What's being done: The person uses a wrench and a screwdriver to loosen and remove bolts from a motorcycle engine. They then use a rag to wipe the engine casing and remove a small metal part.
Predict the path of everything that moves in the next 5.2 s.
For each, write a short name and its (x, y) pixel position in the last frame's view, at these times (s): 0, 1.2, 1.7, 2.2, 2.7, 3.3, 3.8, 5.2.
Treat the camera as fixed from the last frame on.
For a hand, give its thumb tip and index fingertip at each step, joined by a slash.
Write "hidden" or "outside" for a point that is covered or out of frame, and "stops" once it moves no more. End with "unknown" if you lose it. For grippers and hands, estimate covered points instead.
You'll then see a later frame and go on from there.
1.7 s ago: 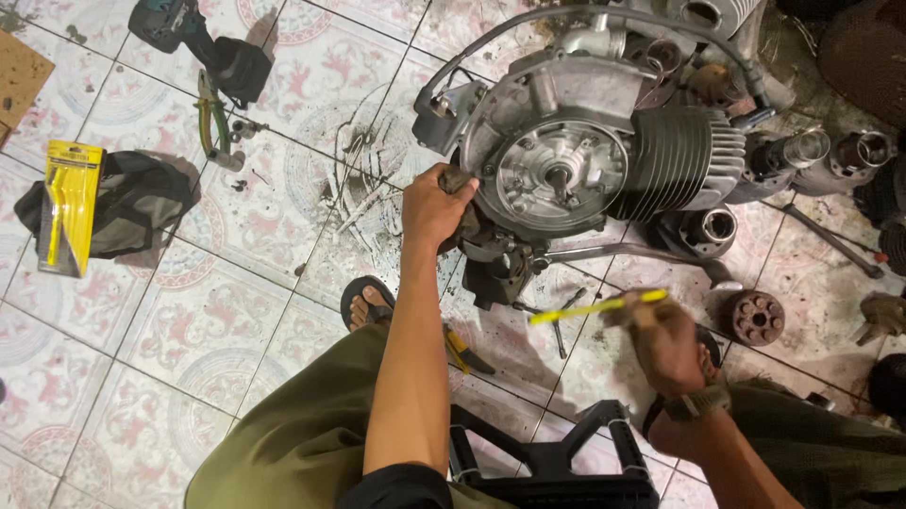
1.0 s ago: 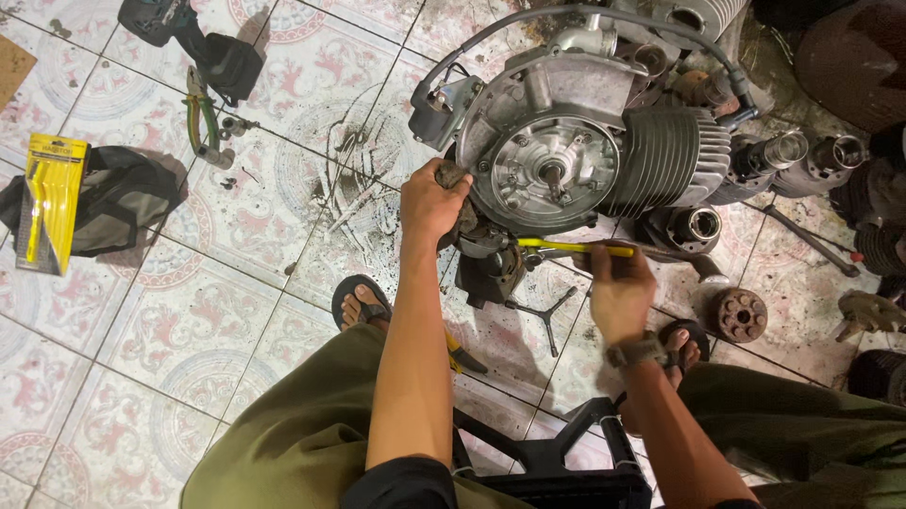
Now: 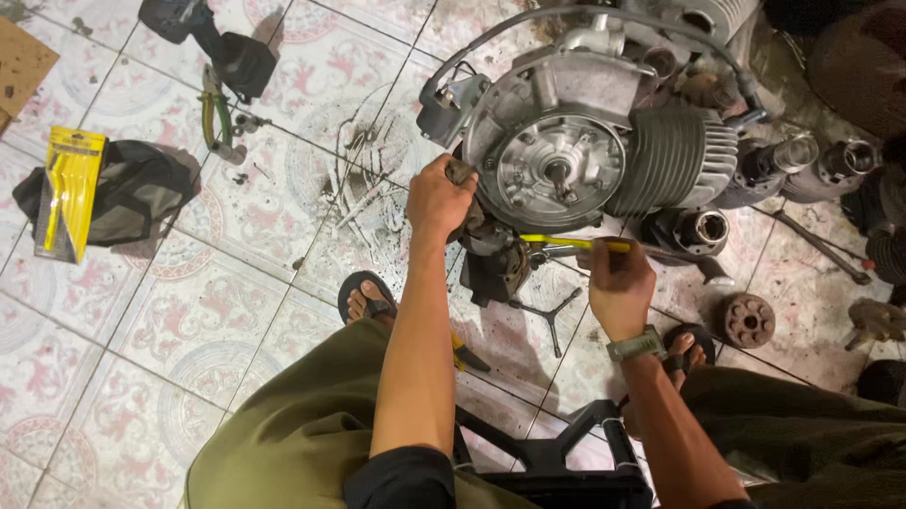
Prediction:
yellow wire brush: (573, 242) (565, 240) (575, 244) (653, 276) (609, 276) (600, 234) (599, 229) (560, 314)
dark dirty rag: (460, 184) (461, 179) (461, 179) (456, 180) (456, 186) (457, 184) (463, 185) (425, 307)
left hand: (469, 176)/(460, 181) (471, 177)/(461, 178) (475, 179)/(463, 180) (472, 179)/(461, 179) (471, 180)/(460, 182) (471, 176)/(464, 180) (471, 177)/(462, 181) (435, 271)/(421, 265)
right hand: (587, 244)/(592, 249) (573, 232)/(579, 241) (601, 244)/(610, 250) (696, 273)/(696, 279) (635, 285)/(634, 286) (619, 226)/(622, 225) (608, 217)/(619, 217) (579, 307)/(582, 306)

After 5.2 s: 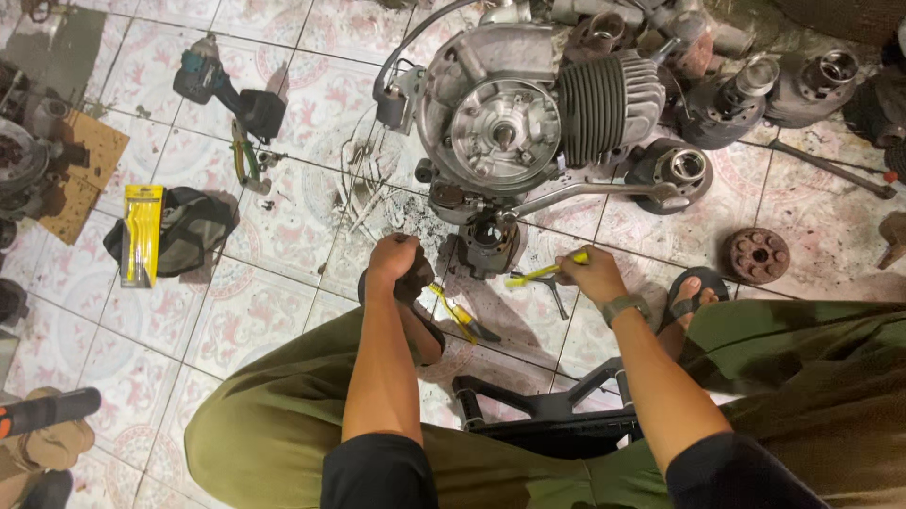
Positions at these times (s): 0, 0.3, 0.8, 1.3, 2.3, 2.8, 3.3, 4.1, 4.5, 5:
yellow wire brush: (546, 270) (526, 264) (517, 232) (520, 225) (525, 224) (544, 275) (540, 304) (547, 298) stops
dark dirty rag: (416, 277) (407, 258) (426, 237) (396, 264) (408, 261) (410, 261) (438, 261) (418, 180) (427, 170) (438, 148)
left hand: (418, 241)/(410, 243) (402, 217)/(398, 227) (404, 208)/(405, 205) (353, 240)/(357, 244) (368, 234)/(374, 240) (361, 245)/(372, 257) (411, 252)/(409, 248) (408, 118)/(406, 140) (418, 106)/(417, 127) (428, 89)/(415, 105)
right hand: (562, 260)/(567, 261) (552, 265)/(541, 257) (540, 248)/(540, 250) (538, 240)/(536, 245) (539, 238)/(540, 245) (566, 292)/(561, 282) (551, 271)/(550, 266) (612, 202)/(609, 206) (583, 186)/(577, 190) (585, 157)/(576, 162)

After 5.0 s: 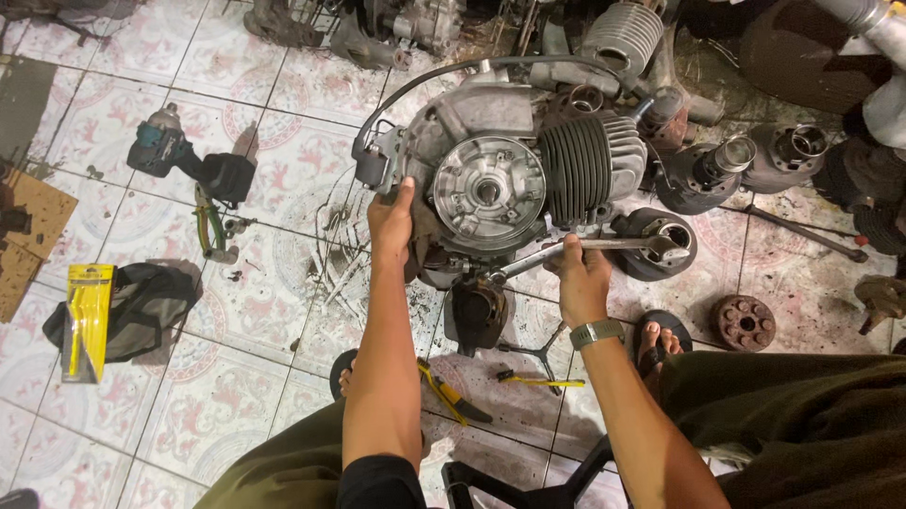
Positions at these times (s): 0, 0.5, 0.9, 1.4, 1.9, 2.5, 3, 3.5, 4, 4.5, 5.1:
motorcycle engine: (507, 175) (504, 176) (501, 167) (491, 155) (488, 152) stops
dark dirty rag: (422, 238) (422, 243) (418, 238) (410, 226) (408, 220) (407, 219) (404, 219) (376, 247) (461, 330) (561, 274) (550, 216)
left hand: (411, 181)/(396, 190) (407, 189)/(399, 195) (404, 180)/(395, 191) (397, 169)/(383, 188) (394, 166)/(378, 186) (392, 162)/(378, 181) (391, 165)/(389, 184) (354, 184)/(349, 217) (437, 285)/(443, 294) (379, 155)/(340, 165) (421, 169)/(375, 128)
right hand: (575, 242)/(565, 245) (577, 236)/(569, 241) (572, 224)/(564, 230) (561, 211)/(554, 218) (558, 203)/(549, 215) (553, 194)/(550, 194) (558, 198)/(552, 204) (567, 203)/(563, 213) (465, 342)/(470, 311) (579, 288)/(584, 266) (554, 224)/(565, 201)

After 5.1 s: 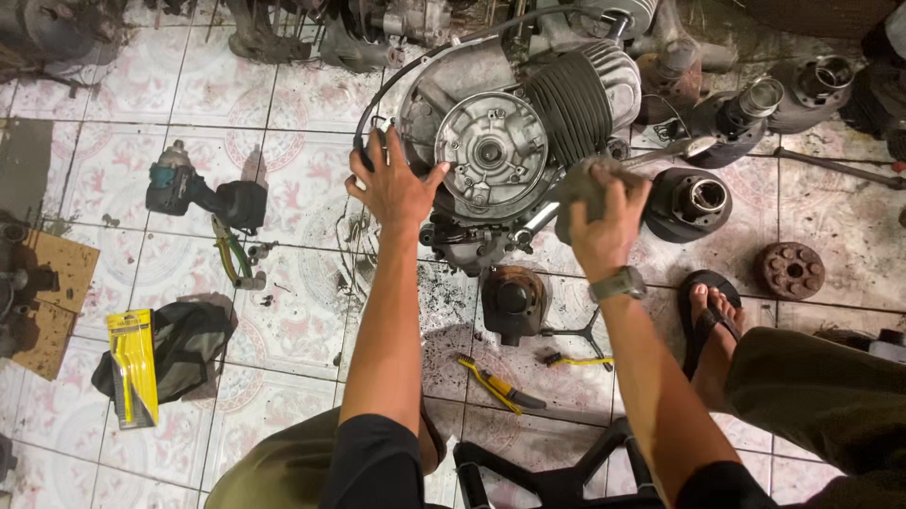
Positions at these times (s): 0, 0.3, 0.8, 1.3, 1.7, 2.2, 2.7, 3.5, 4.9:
dark dirty rag: (585, 194) (556, 217) (517, 286) (494, 284) (497, 281) (498, 280) (496, 267) (489, 270) (487, 279)
right hand: (589, 200)/(599, 176) (558, 231)/(560, 218) (541, 289)/(547, 280) (528, 278)/(534, 267) (520, 266)/(515, 264) (523, 276)/(530, 269) (495, 268)/(504, 255) (482, 272)/(500, 256) (479, 287)/(481, 286)

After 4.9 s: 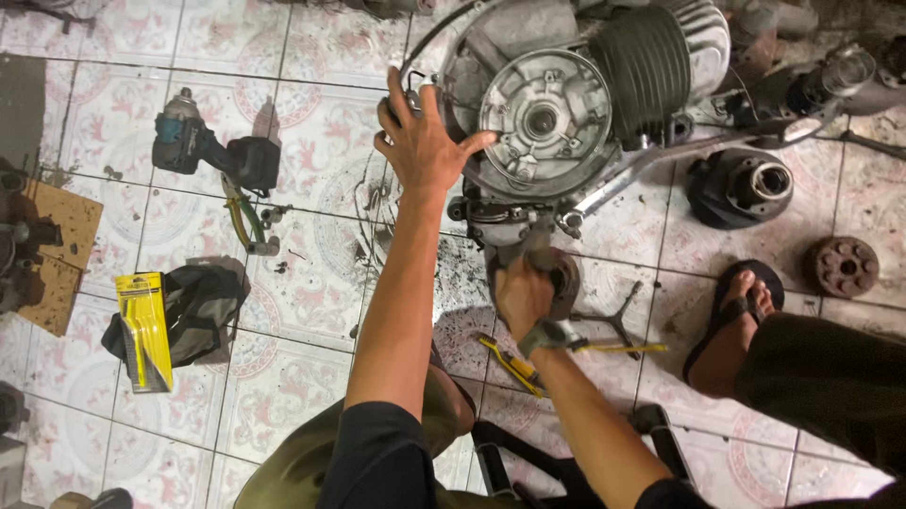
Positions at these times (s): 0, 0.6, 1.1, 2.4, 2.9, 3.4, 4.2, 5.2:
dark dirty rag: (518, 257) (534, 266) (515, 273) (513, 271) (512, 269) (517, 277) (519, 276) (506, 280)
left hand: (499, 132)/(431, 90) (497, 131)/(435, 89) (498, 136)/(440, 86) (501, 137)/(441, 85) (499, 134)/(440, 82) (490, 189)/(455, 135) (487, 206)/(485, 210) (488, 210)/(483, 209)
right hand: (509, 266)/(511, 264) (542, 265)/(551, 261) (509, 269)/(517, 270) (511, 261)/(528, 263) (518, 264)/(535, 267) (529, 268)/(537, 261) (520, 271)/(535, 271) (510, 252)/(527, 255)

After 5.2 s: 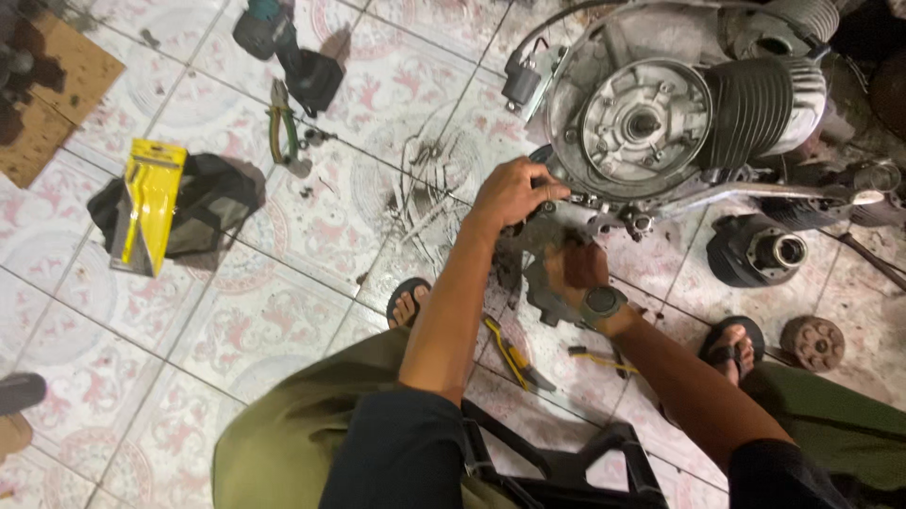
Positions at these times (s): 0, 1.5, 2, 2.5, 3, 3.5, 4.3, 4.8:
dark dirty rag: (545, 269) (577, 271) (559, 276) (561, 271) (555, 271) (608, 285) (547, 272) (556, 276)
right hand: (560, 243)/(571, 252) (577, 246)/(594, 257) (560, 275)/(571, 282) (573, 275)/(581, 274) (563, 269)/(569, 272) (640, 275)/(630, 264) (539, 254)/(540, 243) (592, 269)/(593, 255)

